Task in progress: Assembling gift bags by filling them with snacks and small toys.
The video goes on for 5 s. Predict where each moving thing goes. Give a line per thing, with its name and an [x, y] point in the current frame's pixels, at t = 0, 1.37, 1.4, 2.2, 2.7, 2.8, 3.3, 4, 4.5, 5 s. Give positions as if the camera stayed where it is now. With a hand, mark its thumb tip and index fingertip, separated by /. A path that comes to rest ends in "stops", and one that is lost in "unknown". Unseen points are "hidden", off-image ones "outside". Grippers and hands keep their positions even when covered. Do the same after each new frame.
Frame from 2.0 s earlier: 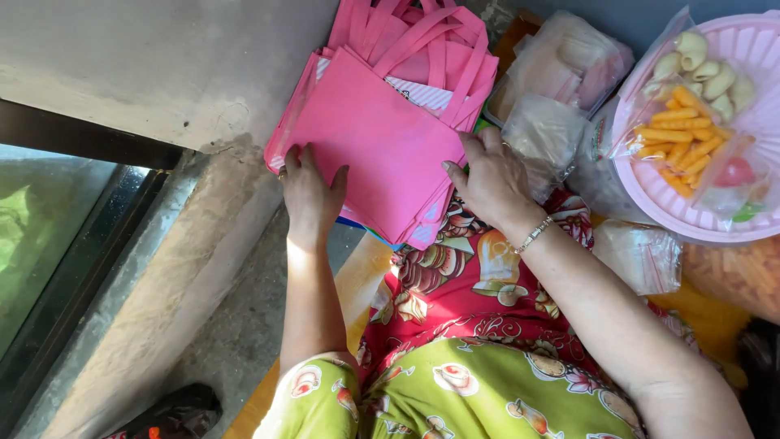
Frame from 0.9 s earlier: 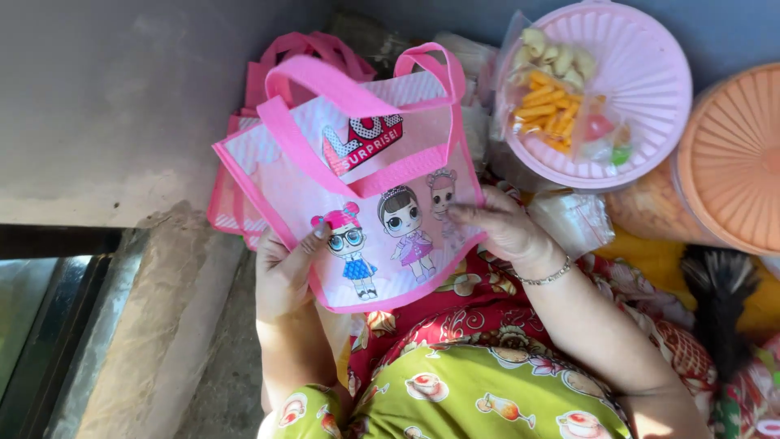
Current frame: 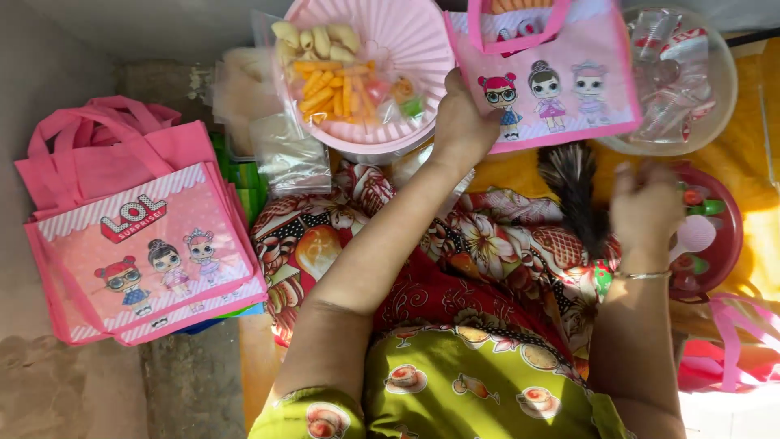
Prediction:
pink LOL Surprise gift bag: [544, 73] [536, 69] [528, 69] [533, 77] [532, 84] [534, 86] [539, 92] outside [548, 57] [557, 62]
dark feather duster: [578, 201] [551, 104] [580, 87] [684, 49] [710, 83] [650, 41] [649, 54] outside [541, 155] [525, 129]
left hand: [495, 114]/[463, 73] [460, 124]/[458, 88] [461, 124]/[457, 73] [481, 129]/[455, 98] [480, 121]/[463, 103] [482, 127]/[468, 107] [479, 130]/[473, 118] [626, 32]/outside [514, 188]/[508, 193] [515, 185]/[518, 184]
right hand: [627, 167]/[642, 173] [640, 207]/[636, 176] [658, 198]/[651, 164] [690, 178]/[689, 153] [699, 184]/[705, 167] [646, 188]/[651, 165] [665, 165]/[672, 142] [755, 248]/[745, 235] [637, 247]/[636, 219] [619, 226]/[615, 201]

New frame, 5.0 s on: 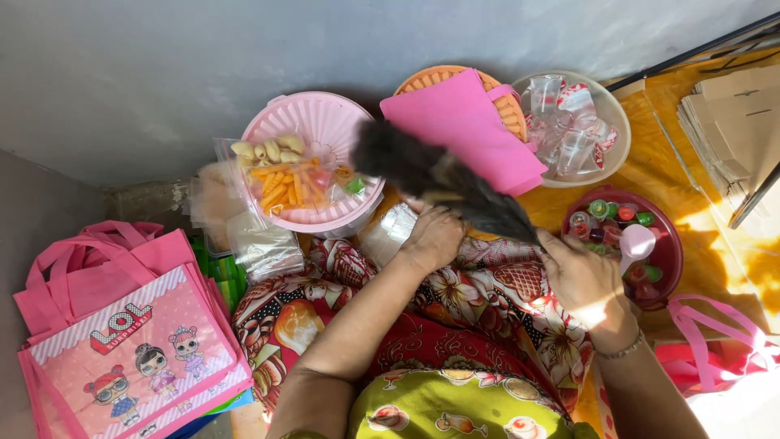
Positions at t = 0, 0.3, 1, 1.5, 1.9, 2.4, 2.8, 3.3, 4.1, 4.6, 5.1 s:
pink LOL Surprise gift bag: [463, 132] [460, 139] [464, 133] [455, 128] [447, 125] [441, 138] [449, 133] [453, 149] [472, 165] [464, 173] [469, 169]
dark feather duster: [453, 185] [573, 117] [517, 204] [528, 202] [512, 192] [513, 180] [539, 112] [556, 98] [567, 117] [540, 159] [574, 148]
left hand: [456, 233]/[459, 231] [448, 232]/[484, 198] [448, 180]/[445, 168] [435, 194]/[449, 151] [462, 223]/[463, 214] [399, 133]/[390, 110] [411, 137]/[375, 90] [417, 154]/[379, 111] [410, 141]/[406, 137] [449, 195]/[443, 197] [442, 203]/[437, 192]
right hand: [547, 253]/[540, 233] [602, 202]/[605, 190] [617, 291]/[610, 281] [615, 268]/[618, 271] [600, 270]/[604, 265] [594, 258]/[597, 244] [517, 211]/[514, 219] [500, 190]/[511, 191] [532, 208]/[529, 217] [605, 268]/[604, 257] [623, 242]/[622, 232]

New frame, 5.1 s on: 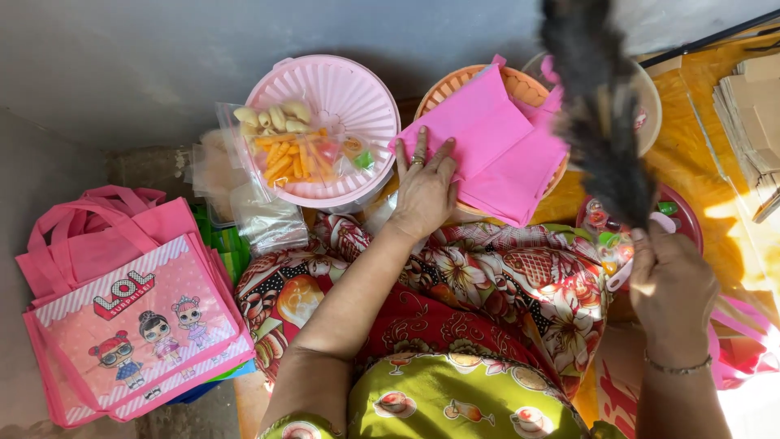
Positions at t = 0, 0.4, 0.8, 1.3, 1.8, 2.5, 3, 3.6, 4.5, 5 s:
pink LOL Surprise gift bag: [487, 146] [486, 140] [485, 145] [480, 145] [474, 140] [499, 63] [465, 120] [473, 120] stops
dark feather duster: [603, 128] [612, 125] [578, 137] [570, 135] [594, 146] [693, 136] [529, 164] [574, 119] [603, 87] [624, 94]
left hand: [457, 181]/[453, 169] [453, 183]/[450, 172] [448, 184]/[447, 171] [441, 172]/[439, 170] [404, 145]/[405, 146] [502, 156]/[492, 156] [455, 209]/[460, 203] [460, 209]/[475, 193] [457, 211]/[469, 197] [463, 209]/[472, 185]
right hand: [647, 231]/[647, 220] [650, 228]/[657, 221] [650, 223]/[659, 214] [626, 224]/[629, 214] [615, 249]/[613, 239] [685, 262]/[683, 249] [610, 251]/[607, 239] [594, 219]/[590, 218] [584, 186]/[581, 187] [612, 180]/[610, 185]

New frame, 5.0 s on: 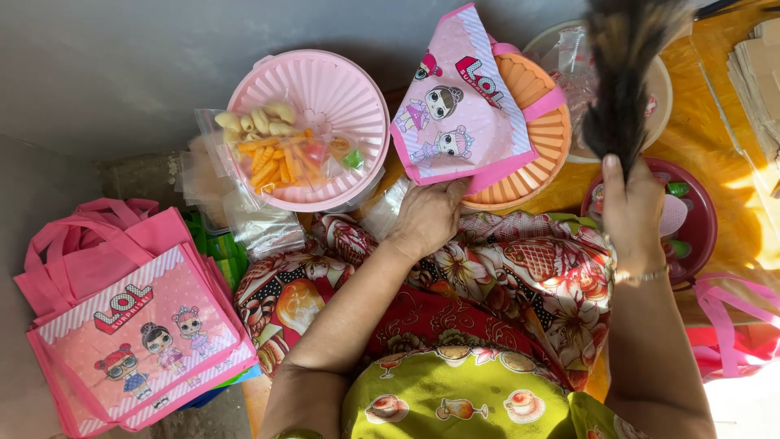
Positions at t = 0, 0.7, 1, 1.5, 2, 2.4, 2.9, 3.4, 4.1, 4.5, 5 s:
pink LOL Surprise gift bag: [458, 107] [488, 108] [482, 116] [484, 146] [497, 146] [513, 142] [478, 148] [469, 146] [468, 156] [448, 160] [463, 156]
dark feather duster: [622, 67] [486, 135] [628, 87] [521, 159] [497, 200] [673, 113] [605, 94] [618, 108] [632, 69] [558, 46] [538, 35]
left hand: [456, 204]/[464, 178] [455, 179]/[442, 172] [443, 156]/[442, 138] [454, 183]/[453, 169] [464, 216]/[445, 209] [440, 197]/[451, 166] [444, 238]/[435, 166] [519, 197]/[502, 160] [497, 185]/[504, 182] [476, 182]/[484, 183] [460, 169]/[467, 168]
right hand: [612, 162]/[611, 167] [566, 218]/[569, 225] [636, 197]/[636, 204] [595, 268]/[606, 288] [583, 252]/[601, 270] [631, 226]/[594, 227] [529, 206]/[535, 199] [537, 224]/[527, 231] [508, 179]/[517, 182] [487, 179]/[497, 177] [527, 167]/[531, 170]

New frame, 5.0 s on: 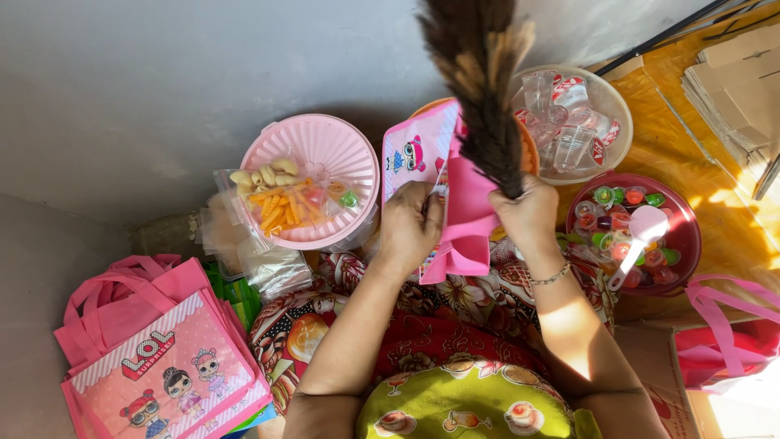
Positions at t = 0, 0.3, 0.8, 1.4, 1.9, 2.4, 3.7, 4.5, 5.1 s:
pink LOL Surprise gift bag: [436, 189] [443, 183] [442, 192] [441, 194] [426, 193] [443, 196] [481, 155] [419, 97] [394, 114]
dark feather duster: [485, 85] [579, 82] [540, 74] [549, 75] [490, 110] [424, 123] hidden [496, 176] [469, 238]
left hand: [433, 199]/[439, 197] [399, 191]/[395, 166] [458, 216]/[468, 207] [471, 260]/[474, 198] [458, 215]/[458, 198] [467, 201]/[466, 170] [518, 250]/[509, 245] [439, 156]/[429, 140] [431, 144]/[416, 162]
right hand: [496, 193]/[500, 196] [520, 193]/[522, 191] [491, 182]/[528, 141] [508, 178]/[515, 184] [476, 251]/[476, 230] [470, 252]/[470, 249] [518, 272]/[514, 274] [526, 245]/[518, 252] [531, 286]/[523, 258]

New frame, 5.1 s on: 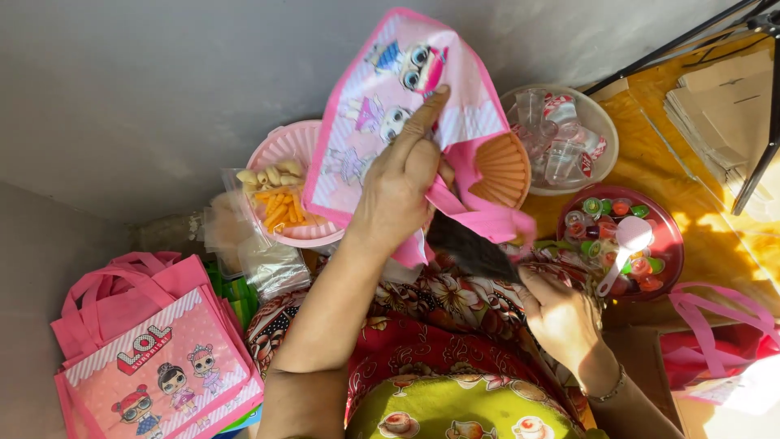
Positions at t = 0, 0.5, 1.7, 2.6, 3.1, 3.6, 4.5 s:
pink LOL Surprise gift bag: [405, 124] [432, 107] [400, 134] [376, 258] [389, 278] [404, 262] [414, 249]
dark feather duster: [469, 248] [532, 193] [542, 207] [534, 247] [515, 245] [515, 245] hidden
left hand: [439, 154]/[424, 171] [474, 192]/[456, 190] [306, 132]/[308, 142] [304, 224]/[272, 203] [333, 217]/[336, 203] [344, 248]/[326, 232] [320, 259]/[318, 237]
right hand: [529, 295]/[522, 267] [559, 249]/[552, 224] [612, 307]/[603, 295] [549, 273]/[569, 256] [440, 264]/[446, 233] [454, 223]/[451, 211] [520, 208]/[511, 199]

